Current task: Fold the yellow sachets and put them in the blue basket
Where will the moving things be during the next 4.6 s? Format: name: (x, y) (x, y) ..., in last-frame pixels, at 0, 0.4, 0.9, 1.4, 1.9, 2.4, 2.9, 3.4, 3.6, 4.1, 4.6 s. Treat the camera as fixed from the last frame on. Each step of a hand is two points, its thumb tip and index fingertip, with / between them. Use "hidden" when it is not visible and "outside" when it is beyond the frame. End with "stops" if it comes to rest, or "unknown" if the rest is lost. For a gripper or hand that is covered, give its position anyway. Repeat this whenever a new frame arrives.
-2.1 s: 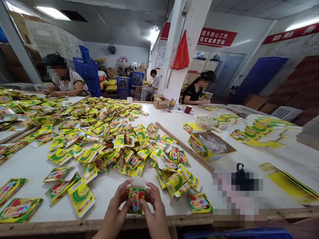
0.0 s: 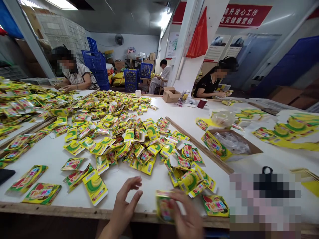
yellow sachet: hidden (123, 149) (140, 183) (146, 196) (148, 195) (149, 196) (153, 200) hidden hidden hidden hidden
yellow sachet: hidden hidden hidden hidden hidden hidden hidden (136, 154) (147, 184) (152, 200) (154, 201)
left hand: (139, 189)/(140, 178) (126, 154)/(123, 145) (135, 183)/(132, 169) (145, 192)/(144, 179) (146, 185)/(147, 175) (149, 182)/(149, 181) (146, 182)/(149, 183) (139, 160)/(140, 151) (142, 180)/(145, 171) (149, 190)/(151, 185) (151, 193)/(152, 189)

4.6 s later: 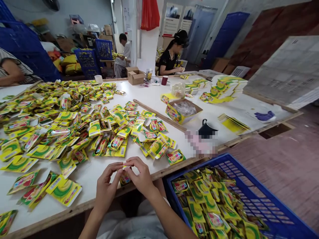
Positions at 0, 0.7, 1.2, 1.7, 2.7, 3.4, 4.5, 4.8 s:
yellow sachet: (158, 147) (158, 147) (158, 147) (141, 161) (118, 169) (114, 190) (106, 183) (103, 186)
left hand: (122, 170)/(123, 167) (122, 172)/(125, 167) (135, 165)/(139, 161) (133, 171)/(129, 158) (113, 170)/(105, 159) (111, 194)/(110, 190) (103, 189)/(100, 171) (96, 179)/(96, 169)
right hand: (126, 168)/(124, 166) (131, 167)/(127, 168) (178, 163)/(172, 158) (144, 158)/(144, 153) (129, 168)/(129, 161) (129, 175)/(122, 180) (112, 194)/(114, 170) (109, 203)/(116, 174)

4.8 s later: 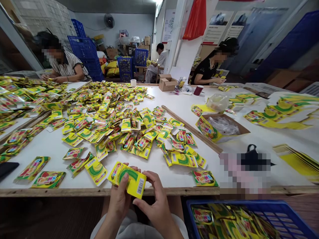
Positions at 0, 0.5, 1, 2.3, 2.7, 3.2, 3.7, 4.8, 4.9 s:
yellow sachet: (128, 180) (127, 180) (127, 181) (142, 175) (141, 174) (141, 175) (156, 180) hidden hidden
yellow sachet: (184, 160) (184, 160) (184, 160) (184, 160) (184, 160) (184, 160) (184, 160) (155, 170) (153, 170)
left hand: (127, 171)/(125, 162) (128, 174)/(126, 164) (126, 175)/(126, 167) (140, 173)/(140, 163) (139, 167)/(139, 160) (140, 163)/(141, 162) (138, 170)/(138, 162) (152, 181)/(148, 160) (150, 182)/(148, 162)
right hand: (135, 199)/(144, 173) (137, 196)/(142, 177) (137, 194)/(134, 189) (147, 165)/(145, 163) (146, 164)/(145, 156) (143, 161)/(142, 162) (164, 170)/(160, 170) (163, 168)/(164, 169) (163, 166)/(164, 166)

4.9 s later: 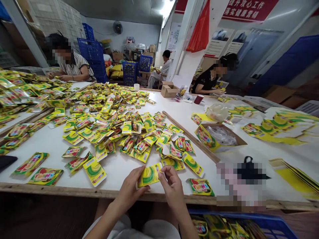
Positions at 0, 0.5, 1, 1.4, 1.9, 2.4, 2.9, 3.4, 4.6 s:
yellow sachet: (151, 175) (143, 175) (139, 178) (140, 180) (140, 181) hidden hidden hidden hidden
yellow sachet: (201, 187) (201, 187) (201, 187) (201, 187) (201, 187) (199, 187) (191, 181) (146, 181) (144, 178)
left hand: (148, 186)/(146, 166) (141, 175)/(139, 164) (138, 173)/(138, 163) (139, 170)/(141, 167) (138, 174)/(141, 171) (141, 177)/(143, 171) (144, 181)/(146, 170) (144, 177)/(143, 162) (143, 166)/(143, 165)
right hand: (161, 171)/(162, 171) (147, 173)/(150, 165) (146, 167)/(142, 163) (144, 169)/(141, 169) (144, 172)/(142, 172) (207, 193)/(198, 186) (190, 179)/(188, 175) (153, 175)/(151, 168) (148, 166)/(147, 166)

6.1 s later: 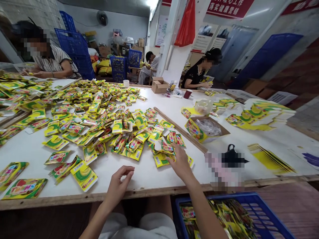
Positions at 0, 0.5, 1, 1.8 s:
yellow sachet: (166, 147) (140, 169) (137, 179) (137, 178)
left hand: (134, 172)/(136, 170) (135, 174)/(132, 164) (134, 174)/(135, 169) (134, 169)/(135, 168)
right hand: (169, 157)/(171, 146) (139, 170)/(147, 158) (142, 168)/(138, 168) (139, 167)/(138, 167)

